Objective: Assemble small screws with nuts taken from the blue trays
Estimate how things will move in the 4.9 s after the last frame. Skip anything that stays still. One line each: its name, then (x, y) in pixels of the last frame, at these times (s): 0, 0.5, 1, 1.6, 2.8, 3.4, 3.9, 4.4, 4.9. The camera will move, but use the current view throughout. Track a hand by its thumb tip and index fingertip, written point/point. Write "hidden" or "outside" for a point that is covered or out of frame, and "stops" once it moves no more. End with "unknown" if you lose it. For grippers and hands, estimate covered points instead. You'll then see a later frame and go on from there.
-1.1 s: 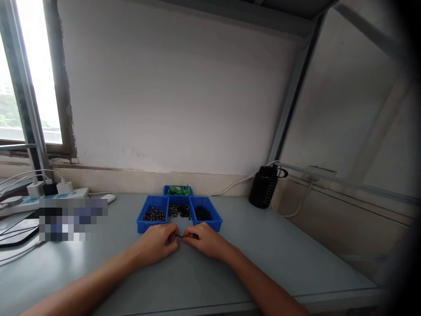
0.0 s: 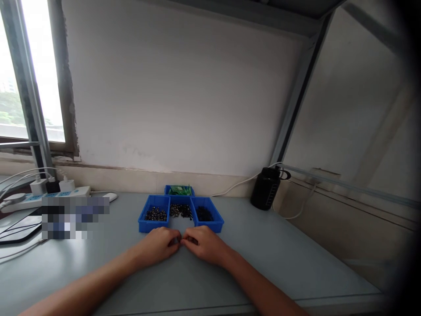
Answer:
left hand: (178, 244)/(177, 249) (179, 243)/(181, 242) (177, 240)/(180, 241) (178, 240)/(178, 240) (182, 243)/(182, 248) (178, 246)/(177, 253) (178, 241)/(178, 245) (181, 244)/(183, 249) (179, 247)/(178, 254)
right hand: (184, 242)/(185, 247) (187, 241)/(184, 246) (186, 238)/(185, 242) (187, 239)/(184, 243) (187, 248)/(186, 251) (185, 247)/(183, 245) (190, 239)/(187, 241) (190, 251)/(190, 253) (190, 247)/(185, 245)

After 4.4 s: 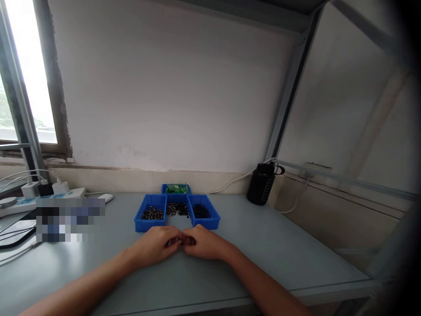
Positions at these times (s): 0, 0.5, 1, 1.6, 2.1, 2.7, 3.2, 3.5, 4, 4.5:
right hand: (187, 247)/(186, 250) (187, 244)/(182, 241) (184, 237)/(181, 237) (185, 245)/(182, 246) (183, 239)/(184, 238) (186, 235)/(183, 237) (182, 249)/(183, 251) (183, 238)/(182, 238) (182, 241)/(178, 238) (183, 245)/(184, 248)

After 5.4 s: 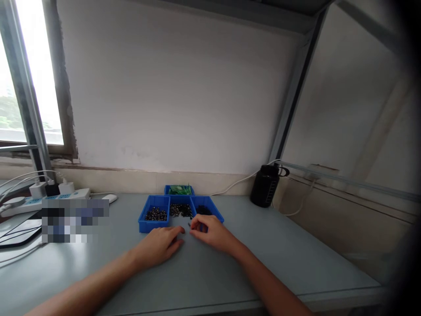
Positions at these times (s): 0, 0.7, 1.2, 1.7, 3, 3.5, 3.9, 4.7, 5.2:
small black screw with nut: (190, 226) (185, 221) (182, 217) stops
left hand: (181, 240)/(184, 237) (177, 247)/(177, 249) (174, 247)/(169, 252) (174, 245)/(175, 251) (177, 239)/(177, 243) (182, 245)/(182, 248) (177, 244)/(180, 245) (182, 241)/(180, 241) (179, 239)/(178, 243)
right hand: (192, 230)/(192, 230) (186, 219)/(185, 220) (185, 238)/(184, 240) (188, 241)/(182, 243) (188, 241)/(186, 241) (187, 247)/(186, 249) (188, 246)/(184, 246) (188, 236)/(187, 241) (188, 244)/(187, 245)

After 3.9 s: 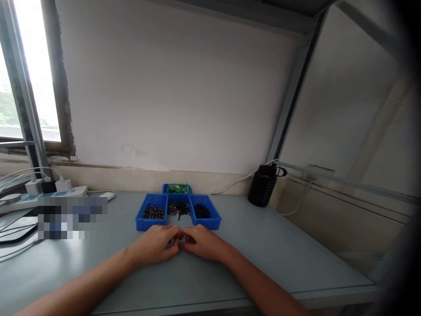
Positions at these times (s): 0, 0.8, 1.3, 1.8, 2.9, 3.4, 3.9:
right hand: (184, 246)/(181, 245) (185, 235)/(184, 240) (185, 243)/(184, 244) (186, 244)/(185, 248) (185, 242)/(184, 245) stops

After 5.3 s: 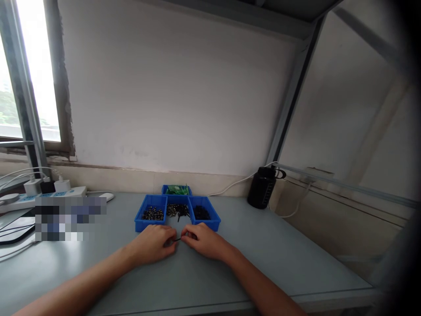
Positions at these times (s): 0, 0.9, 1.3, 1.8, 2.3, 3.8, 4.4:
left hand: (174, 242)/(172, 245) (178, 243)/(179, 248) (176, 238)/(174, 243) (175, 241)/(173, 246) (178, 243)/(179, 246) (175, 242)/(173, 248) (179, 245)/(180, 250)
right hand: (184, 237)/(182, 240) (182, 246)/(183, 249) (181, 242)/(183, 243) (182, 239)/(181, 240) (184, 245)/(184, 249) (185, 244)/(186, 241) (184, 250)/(186, 254)

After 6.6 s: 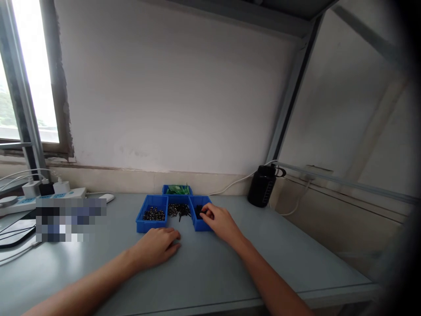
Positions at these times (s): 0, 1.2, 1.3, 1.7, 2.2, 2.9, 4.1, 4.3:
small black screw: hidden (177, 242) (177, 242) (179, 241) (181, 238) (182, 235) (183, 238) (184, 239)
right hand: (201, 215)/(200, 214) (184, 242)/(178, 244) (185, 243)/(178, 244) (185, 242)/(180, 242) (185, 239)/(184, 243) (183, 239)/(183, 245) (184, 241)/(183, 245) (184, 242)/(184, 246)

